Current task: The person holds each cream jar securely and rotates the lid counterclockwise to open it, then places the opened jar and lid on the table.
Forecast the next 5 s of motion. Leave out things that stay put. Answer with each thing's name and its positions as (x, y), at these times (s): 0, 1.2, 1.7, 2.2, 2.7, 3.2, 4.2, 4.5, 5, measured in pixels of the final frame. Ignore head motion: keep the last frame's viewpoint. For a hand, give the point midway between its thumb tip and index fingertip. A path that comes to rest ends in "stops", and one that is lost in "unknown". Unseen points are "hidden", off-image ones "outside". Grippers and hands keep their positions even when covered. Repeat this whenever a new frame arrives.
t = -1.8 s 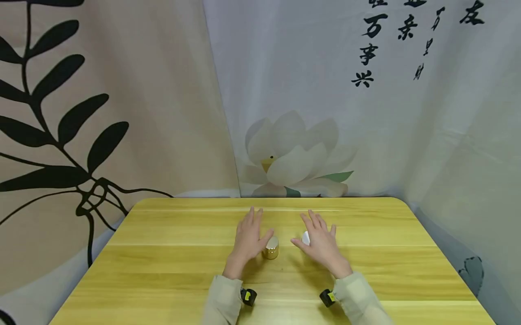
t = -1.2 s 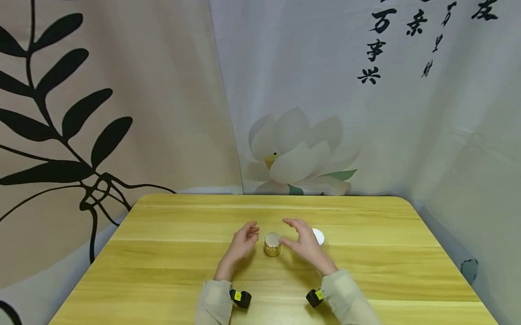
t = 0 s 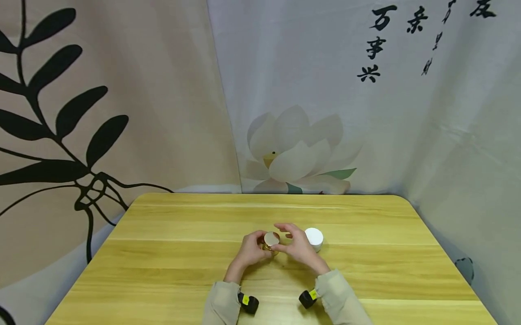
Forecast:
gold cream jar: (270, 246) (283, 228) (289, 228) stops
gold jar lid: (272, 240) (284, 221) (290, 220) stops
left hand: (268, 245) (280, 229) (286, 228) stops
right hand: (268, 235) (277, 220) (283, 220) (286, 220) stops

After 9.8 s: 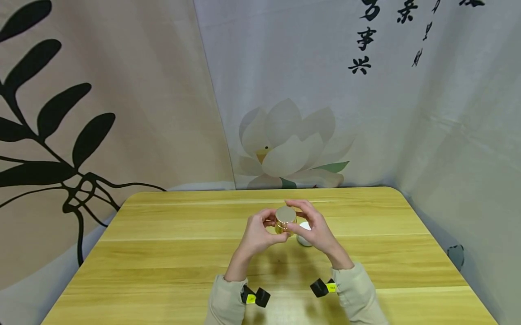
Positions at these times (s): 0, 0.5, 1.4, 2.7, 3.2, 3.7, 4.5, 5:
gold cream jar: (283, 225) (283, 225) (283, 225) (283, 225) (283, 226) (283, 226) (274, 224) (260, 224)
gold jar lid: (286, 216) (286, 215) (286, 216) (285, 216) (286, 217) (287, 216) (304, 211) (327, 215)
left hand: (282, 225) (282, 225) (282, 225) (282, 225) (282, 225) (281, 227) (271, 226) (257, 226)
right hand: (282, 214) (282, 214) (282, 217) (282, 215) (281, 217) (280, 215) (298, 212) (321, 217)

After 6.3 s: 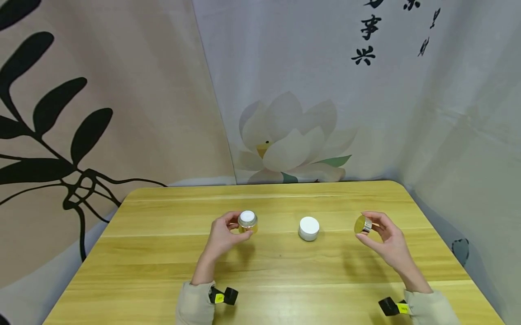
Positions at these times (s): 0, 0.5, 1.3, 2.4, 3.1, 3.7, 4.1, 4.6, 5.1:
gold cream jar: (248, 222) (248, 221) (247, 222) (245, 223) (245, 223) (245, 224) (244, 228) (244, 233) (244, 236)
gold jar lid: (363, 225) (370, 228) (371, 238) (365, 260) (363, 265) stops
left hand: (244, 224) (244, 224) (243, 225) (242, 225) (242, 225) (242, 227) (242, 230) (241, 235) (241, 239)
right hand: (356, 226) (360, 229) (359, 237) (355, 261) (355, 267) stops

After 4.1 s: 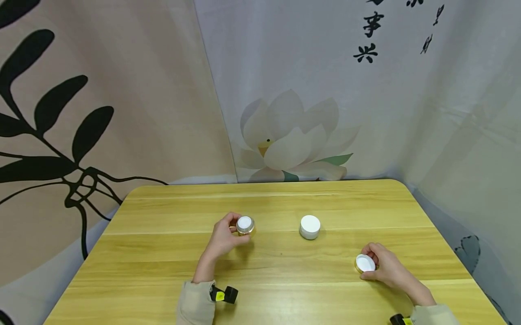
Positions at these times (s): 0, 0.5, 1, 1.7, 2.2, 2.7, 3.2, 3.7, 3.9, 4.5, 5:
gold cream jar: (245, 227) (245, 232) (245, 235) stops
white cream jar with lid: (309, 227) (309, 227) (309, 227) (309, 227) (309, 227) (309, 227) (310, 227) (310, 227) (310, 226) (306, 222) (300, 218)
left hand: (243, 229) (242, 233) (242, 237) (242, 240) (252, 222) (289, 224) (302, 228) (305, 228) (305, 228) (301, 224) (295, 220)

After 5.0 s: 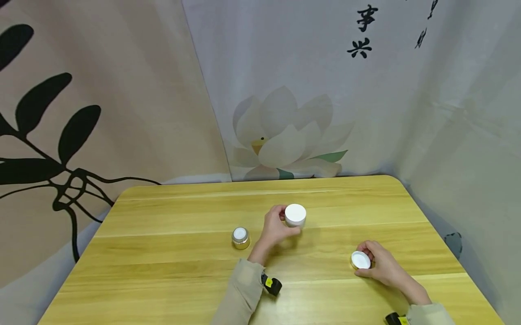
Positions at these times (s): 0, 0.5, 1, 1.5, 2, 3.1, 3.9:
right hand: (351, 262) (348, 259) (339, 242) (321, 226) (304, 215) (293, 219) (294, 222)

